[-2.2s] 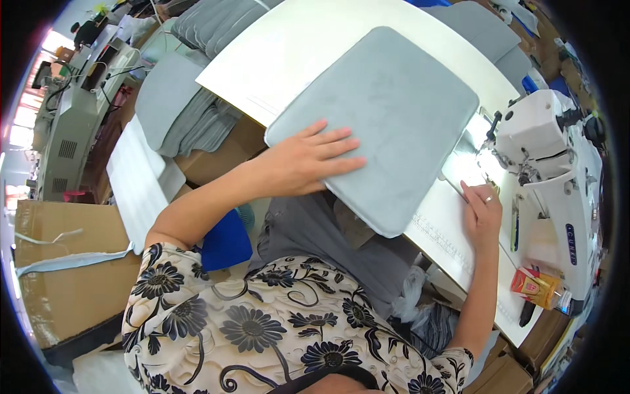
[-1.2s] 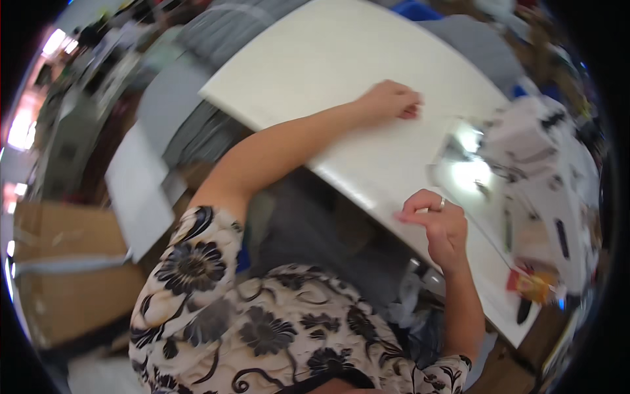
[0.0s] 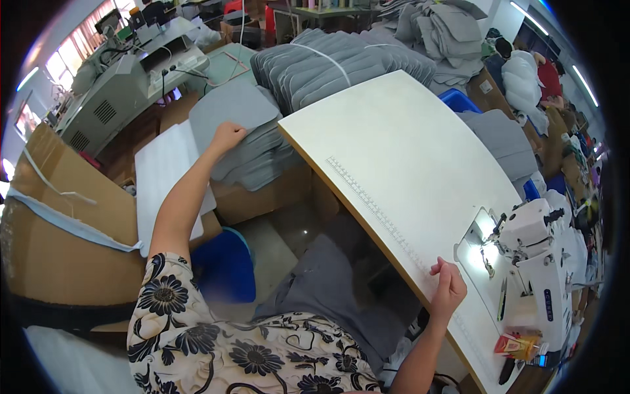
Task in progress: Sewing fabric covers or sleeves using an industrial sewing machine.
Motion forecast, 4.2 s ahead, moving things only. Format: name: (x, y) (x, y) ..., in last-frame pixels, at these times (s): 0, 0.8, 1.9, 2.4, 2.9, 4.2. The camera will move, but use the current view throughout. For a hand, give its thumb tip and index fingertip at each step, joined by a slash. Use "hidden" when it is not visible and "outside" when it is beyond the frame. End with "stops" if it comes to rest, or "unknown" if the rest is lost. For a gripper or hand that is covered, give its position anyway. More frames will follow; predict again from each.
plain light gray fabric panel: (231, 108) (377, 144) (412, 203) (424, 202) (424, 202) hidden
white foam sheet: (162, 182) (162, 182) (162, 182) (188, 172) hidden (410, 233)
left hand: (244, 132)/(240, 136) (377, 48)/(372, 47) (326, 185)/(325, 183) (174, 150)/(169, 137) unknown
right hand: (445, 266)/(437, 262) (466, 262)/(460, 253) (446, 273)/(459, 255) (453, 274)/(465, 256) (436, 280)/(450, 267) (426, 298)/(433, 288)

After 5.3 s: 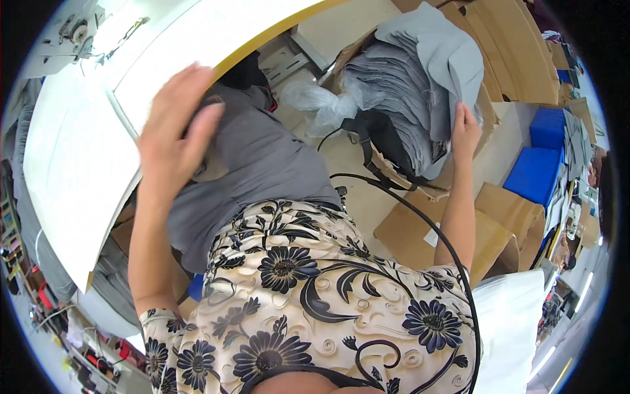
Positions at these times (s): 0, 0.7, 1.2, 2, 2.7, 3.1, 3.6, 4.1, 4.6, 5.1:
gray fabric panel with seam: (443, 54) (223, 192) (40, 322) (99, 205) (124, 201) (119, 208) (112, 195) (118, 198) (107, 204) (108, 198)
left hand: (205, 109)/(201, 75) (300, 96)/outside unknown
right hand: (456, 105)/(457, 103) outside (150, 91)/(135, 84) (187, 138)/(166, 129) (138, 64)/(143, 56) (125, 63)/(129, 59) (118, 60)/(125, 63) (122, 63)/(127, 59) (149, 86)/(127, 88) (145, 83)/(127, 86)

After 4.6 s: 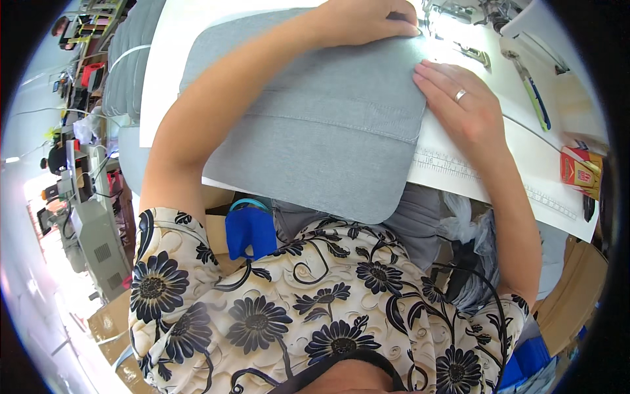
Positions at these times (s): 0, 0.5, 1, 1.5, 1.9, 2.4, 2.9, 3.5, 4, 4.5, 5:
gray fabric panel with seam: (307, 116) (309, 110) (317, 96) (318, 74) (311, 56) (321, 52) (322, 68) (321, 73) (324, 86) (315, 71) (301, 70)
left hand: (417, 31)/(411, 23) (414, 22)/(400, 13) (417, 15)/(402, 5) (383, 159)/(402, 134) (370, 124)/(393, 111) (370, 125)/(396, 118) (373, 141)/(395, 134) (378, 155)/(394, 145) (428, 69)/(427, 52) (420, 49)/(415, 34) (412, 74)/(416, 60)
right hand: (435, 99)/(424, 77) (436, 95)/(426, 76) (438, 82)/(427, 61) (428, 168)/(419, 158) (409, 127)/(392, 124) (410, 132)/(397, 126) (412, 137)/(396, 135) (419, 163)/(419, 143) (426, 176)/(426, 169) (428, 162)/(426, 146) (421, 161)/(417, 144)

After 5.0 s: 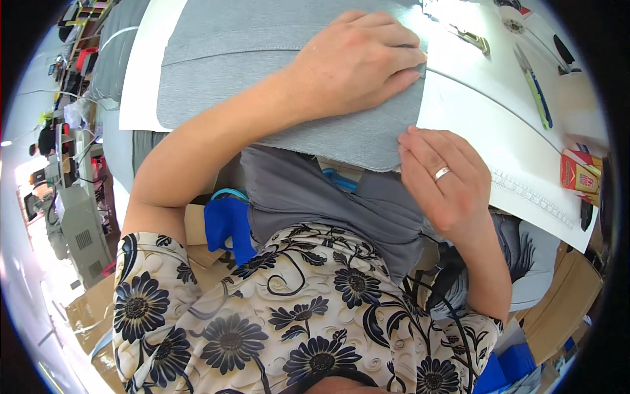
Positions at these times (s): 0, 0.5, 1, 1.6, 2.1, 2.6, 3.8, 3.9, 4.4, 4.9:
gray fabric panel with seam: (290, 61) (311, 41) (294, 24) (285, 14) (287, 5) (282, 18) (226, 30) (218, 27) (240, 41) (267, 107)
left hand: (411, 73)/(417, 60) (423, 64)/(428, 53) (410, 38)/(419, 27) (419, 35)/(425, 20) (416, 17)/(414, 7) (388, 75)/(413, 65) (401, 30)/(393, 25) (395, 34)/(385, 26) (399, 36)/(407, 25) (415, 40)/(396, 33)
right hand: (416, 167)/(412, 148) (433, 155)/(431, 131) (427, 133)/(424, 112) (428, 116)/(425, 100) (426, 85)/(424, 73) (438, 83)/(431, 67) (465, 62)/(439, 37) (467, 64)/(445, 39) (416, 137)/(383, 127) outside

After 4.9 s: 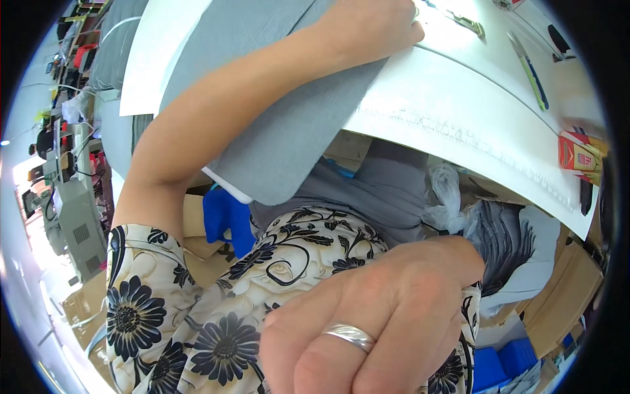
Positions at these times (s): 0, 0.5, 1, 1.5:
gray fabric panel with seam: (271, 84) (274, 76) (285, 72) (289, 84)
left hand: (414, 21)/(396, 15) (401, 13)/(395, 3) (411, 10)/(407, 7) (412, 24)/(414, 15)

